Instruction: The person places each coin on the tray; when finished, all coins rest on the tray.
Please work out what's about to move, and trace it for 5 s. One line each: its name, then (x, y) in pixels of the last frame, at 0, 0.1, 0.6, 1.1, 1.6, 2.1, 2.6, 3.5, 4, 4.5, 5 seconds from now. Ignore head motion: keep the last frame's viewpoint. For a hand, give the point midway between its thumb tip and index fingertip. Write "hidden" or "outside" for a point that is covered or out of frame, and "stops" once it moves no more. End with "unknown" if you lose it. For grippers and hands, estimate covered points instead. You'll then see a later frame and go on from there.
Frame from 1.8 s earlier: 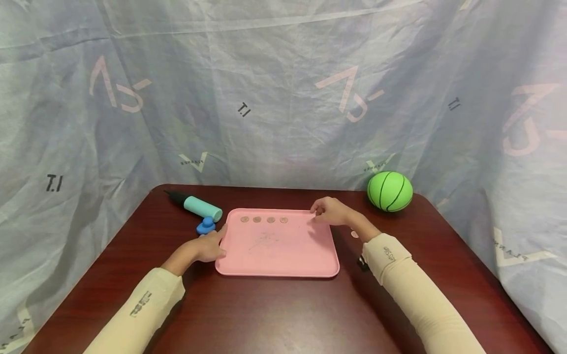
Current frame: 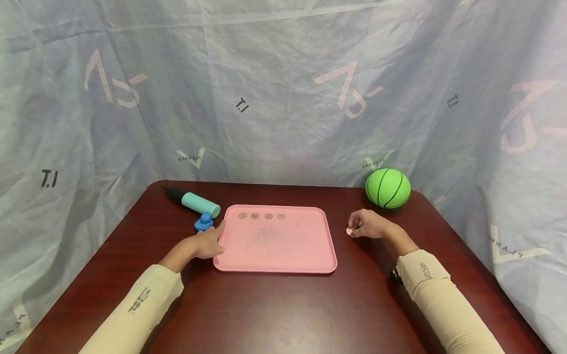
small copper coin: (349, 231) (348, 231) (348, 231) (345, 233) (346, 233) (346, 233) (337, 228) hidden hidden hidden (297, 221)
right hand: (354, 233) (354, 233) (353, 234) (349, 234) (350, 235) (351, 237) (340, 230) (303, 221) (301, 220) (305, 223) (300, 221)

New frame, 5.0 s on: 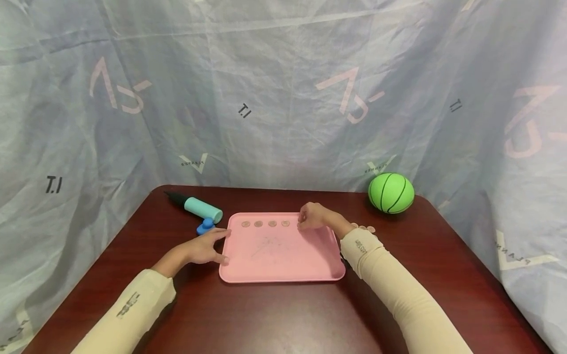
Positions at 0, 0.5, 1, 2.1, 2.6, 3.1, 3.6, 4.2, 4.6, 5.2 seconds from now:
right hand: (303, 226) (302, 224) (311, 224) (339, 224) (357, 226) (356, 227) stops

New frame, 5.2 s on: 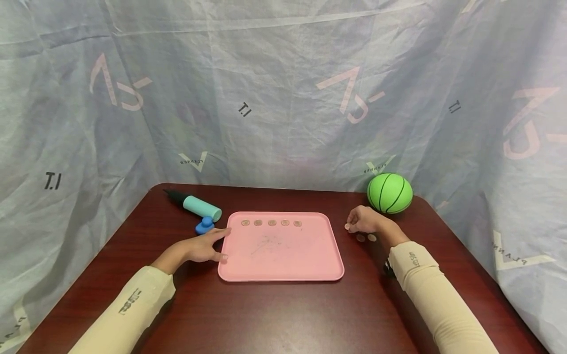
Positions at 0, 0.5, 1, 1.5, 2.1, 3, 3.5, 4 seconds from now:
small copper coin: (347, 226) (338, 223) (318, 226) hidden hidden hidden (244, 232) (243, 231)
right hand: (351, 228) (341, 224) (321, 226) (305, 235) (284, 236) (254, 235) (248, 232) (246, 233)

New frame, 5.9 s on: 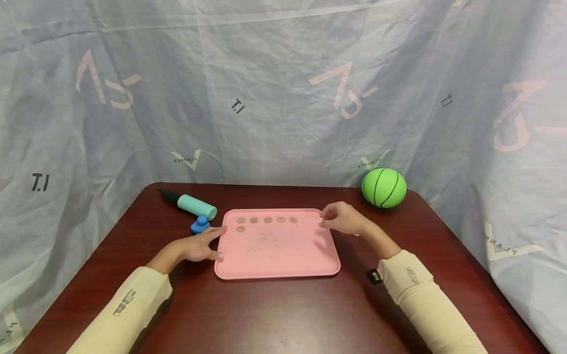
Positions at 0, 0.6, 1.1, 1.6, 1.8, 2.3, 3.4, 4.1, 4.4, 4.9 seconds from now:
small copper coin: (356, 233) (356, 233) (355, 232) (352, 232) (350, 233) (342, 233) hidden hidden (261, 230) (252, 229)
right hand: (323, 222) (358, 232) (359, 235) (356, 233) (354, 234) (347, 234) (282, 234) (272, 233) (264, 231) (255, 229)

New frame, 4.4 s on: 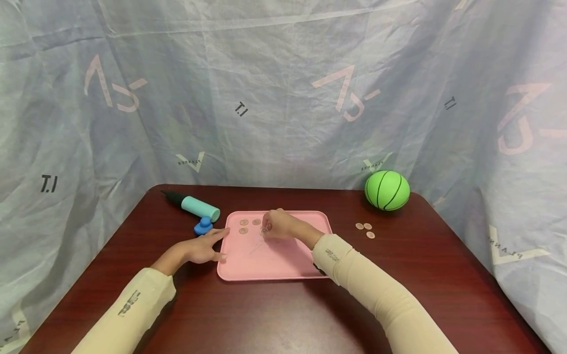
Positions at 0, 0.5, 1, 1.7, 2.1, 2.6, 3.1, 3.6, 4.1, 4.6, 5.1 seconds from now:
small copper coin: (359, 226) (359, 226) (359, 226) (359, 226) (359, 226) (359, 226) (359, 226) (356, 226) (354, 227) (352, 228) (315, 227)
right hand: (267, 233) (257, 231) (270, 226) (311, 212) (332, 218) (365, 228) (363, 226) (361, 228) (357, 228) (354, 229) (318, 229)

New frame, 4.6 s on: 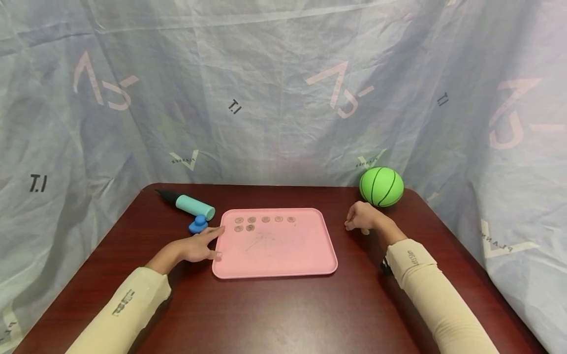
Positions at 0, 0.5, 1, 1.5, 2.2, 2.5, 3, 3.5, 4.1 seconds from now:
small copper coin: (346, 224) (310, 224) (281, 231) (270, 234) (264, 229) stops
right hand: (349, 225) (313, 226) (286, 232) (274, 235) (267, 232) (268, 230) (285, 223) (331, 219) (368, 224)

